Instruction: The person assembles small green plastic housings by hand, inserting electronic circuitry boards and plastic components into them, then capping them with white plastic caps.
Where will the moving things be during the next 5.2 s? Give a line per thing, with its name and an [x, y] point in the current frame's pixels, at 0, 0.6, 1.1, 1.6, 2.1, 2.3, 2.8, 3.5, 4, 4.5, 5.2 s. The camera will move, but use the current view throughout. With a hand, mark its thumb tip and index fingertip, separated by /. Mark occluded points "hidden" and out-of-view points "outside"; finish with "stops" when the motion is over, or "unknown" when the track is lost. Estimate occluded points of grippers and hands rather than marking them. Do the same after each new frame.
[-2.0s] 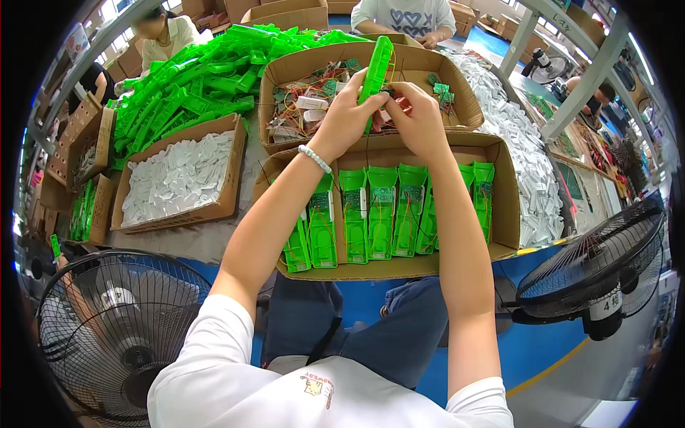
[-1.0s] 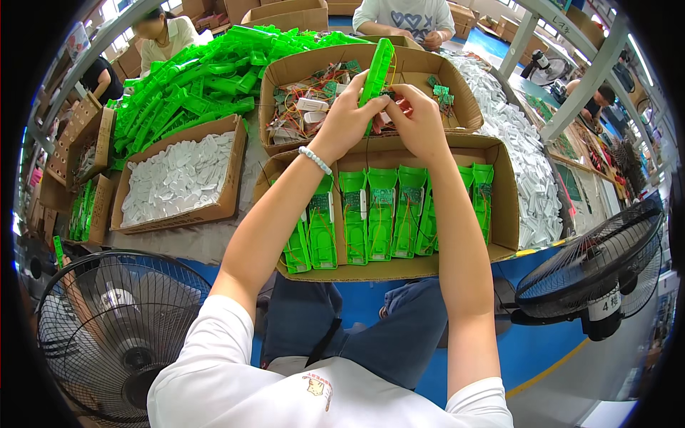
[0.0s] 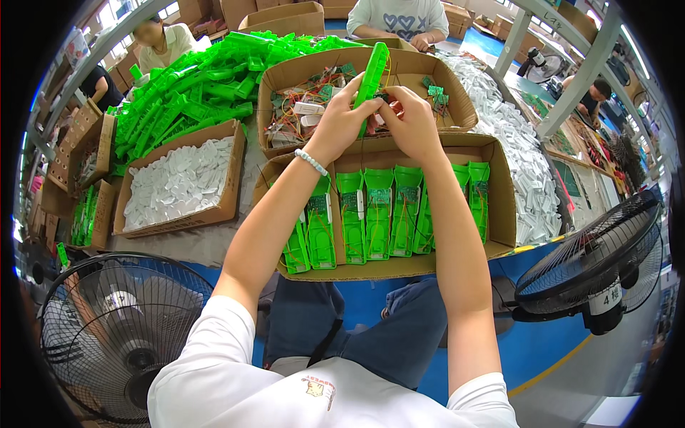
left hand: [381, 101]/[376, 78] [380, 102]/[375, 77] [381, 103]/[376, 78] [380, 103]/[375, 80] [382, 103]/[371, 72] [381, 104]/[370, 72] [378, 102]/[373, 75] [368, 87]/[373, 74] [357, 80]/[369, 73] [353, 80]/[367, 72] [349, 80]/[367, 77]

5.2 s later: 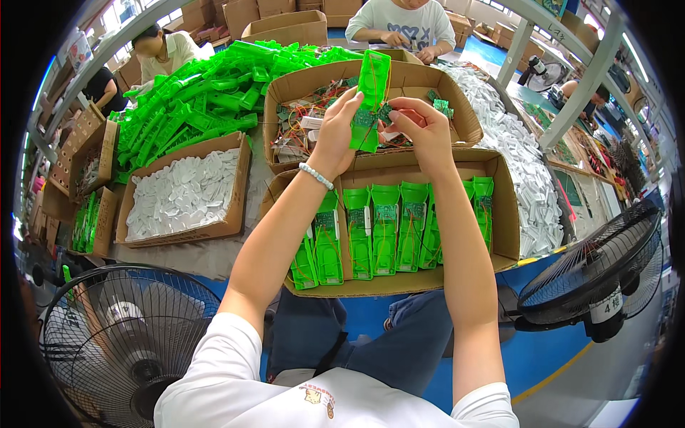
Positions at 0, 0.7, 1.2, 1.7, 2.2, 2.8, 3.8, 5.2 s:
green plastic housing with wired circuit board: [369, 100] [363, 100] [378, 99] [377, 99] [371, 101] [360, 98] [365, 95] [386, 104]
white plastic cap: hidden hidden hidden hidden [359, 91] [374, 109] [376, 124] [388, 121]
left hand: [357, 94]/[375, 91] [350, 90]/[366, 88] [368, 95]/[368, 90] [372, 92]/[379, 89] [358, 95]/[373, 95] [352, 91]/[361, 83] [364, 95]/[367, 80] [378, 103]/[385, 91]
right hand: [394, 113]/[391, 101] [416, 106]/[419, 86] [262, 158]/[252, 152] [223, 200]/[222, 194] [355, 107]/[356, 95] [379, 117]/[378, 103] [375, 127]/[375, 112] [385, 125]/[387, 108]

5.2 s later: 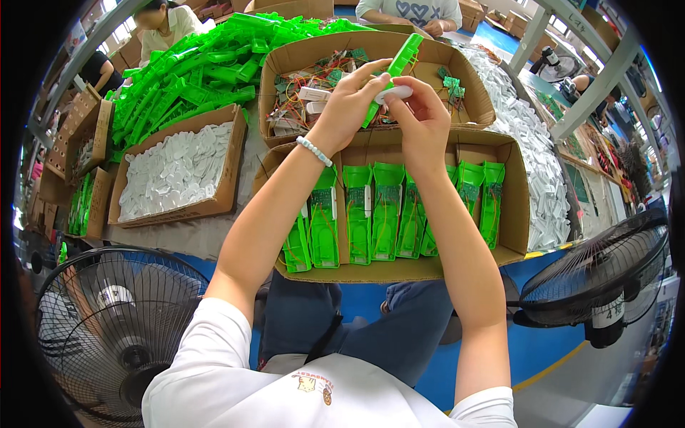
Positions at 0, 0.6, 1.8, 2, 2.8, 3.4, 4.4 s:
white plastic cap: [394, 94] [394, 96] [393, 100] [393, 100] [389, 111] [388, 113] [386, 117]
left hand: [384, 75]/[392, 63] [384, 81]/[396, 67] [385, 84]/[395, 69] [386, 84]/[395, 70] [383, 93]/[397, 71] stops
right hand: [390, 98]/[393, 81] [391, 98]/[392, 78] [393, 96]/[391, 83] [393, 97]/[391, 84] [385, 101]/[383, 89] stops

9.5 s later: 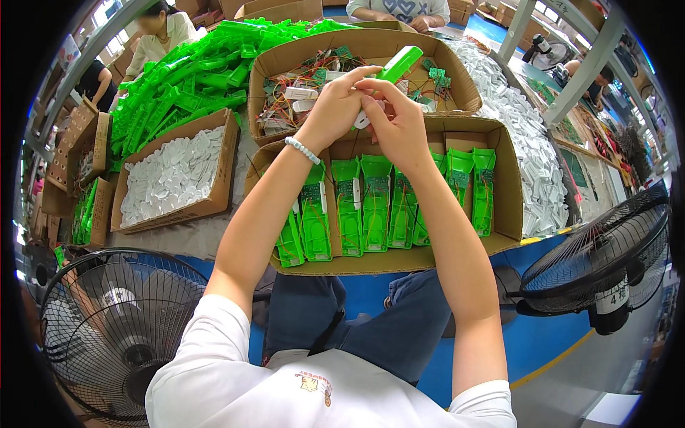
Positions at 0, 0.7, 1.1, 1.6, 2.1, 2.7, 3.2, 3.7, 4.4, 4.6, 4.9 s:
green plastic housing with wired circuit board: [387, 75] [389, 76] [388, 76] [390, 76] [391, 76] [390, 77] [392, 78] [387, 79] [348, 66] [337, 63] [335, 65]
white plastic cap: [364, 118] [362, 119] [361, 120] [363, 120] [363, 119] [361, 122] [377, 159] [392, 197] stops
left hand: [363, 96]/[379, 71] [361, 96]/[380, 72] [362, 96]/[376, 72] [360, 96]/[379, 71] [360, 95]/[380, 71] [361, 97]/[377, 75] [362, 90]/[379, 75] [359, 92]/[375, 75] [335, 59]/[354, 59] [321, 56]/[346, 54] [320, 55]/[344, 54]
right hand: [365, 102]/[360, 89] [367, 103]/[360, 89] [366, 102]/[359, 90] [367, 102]/[361, 90] [368, 102]/[361, 90] [367, 98]/[359, 84] [368, 104]/[361, 90] [366, 101]/[360, 87] [381, 91]/[380, 89] [378, 90]/[379, 87] [373, 93]/[376, 91]

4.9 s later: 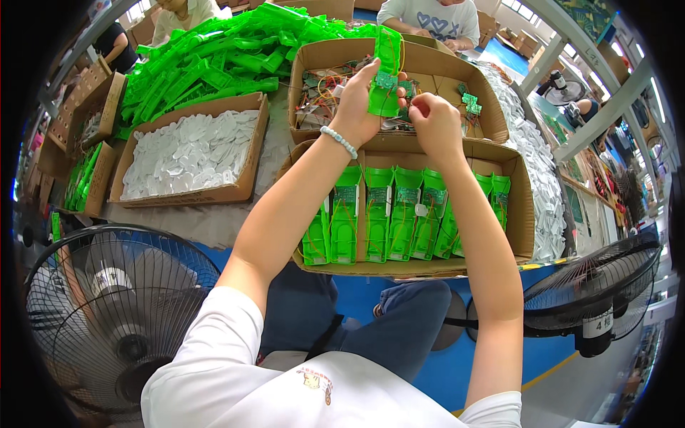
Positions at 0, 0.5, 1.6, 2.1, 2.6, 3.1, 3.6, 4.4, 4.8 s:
green plastic housing with wired circuit board: [385, 73] [385, 71] [398, 81] [398, 80] [390, 63] [401, 82] [413, 84] [434, 89] [436, 90]
white plastic cap: hidden hidden hidden hidden [277, 95] [426, 102] [420, 106] [428, 109] [429, 110]
left hand: [373, 60]/[395, 64] [348, 70]/[358, 71] [389, 68]/[406, 73] [385, 66]/[408, 71] [389, 76]/[410, 78] [389, 68]/[411, 75] [407, 76]/[418, 73] [423, 90]/[429, 81] [425, 92]/[426, 84]
right hand: [414, 107]/[415, 106] [278, 125]/[272, 118] [241, 161]/[236, 161] [242, 162]/[237, 160] [324, 88]/[314, 82] [433, 104]/[432, 90] [429, 105]/[431, 95] [432, 108]/[439, 95] [432, 107]/[440, 96]

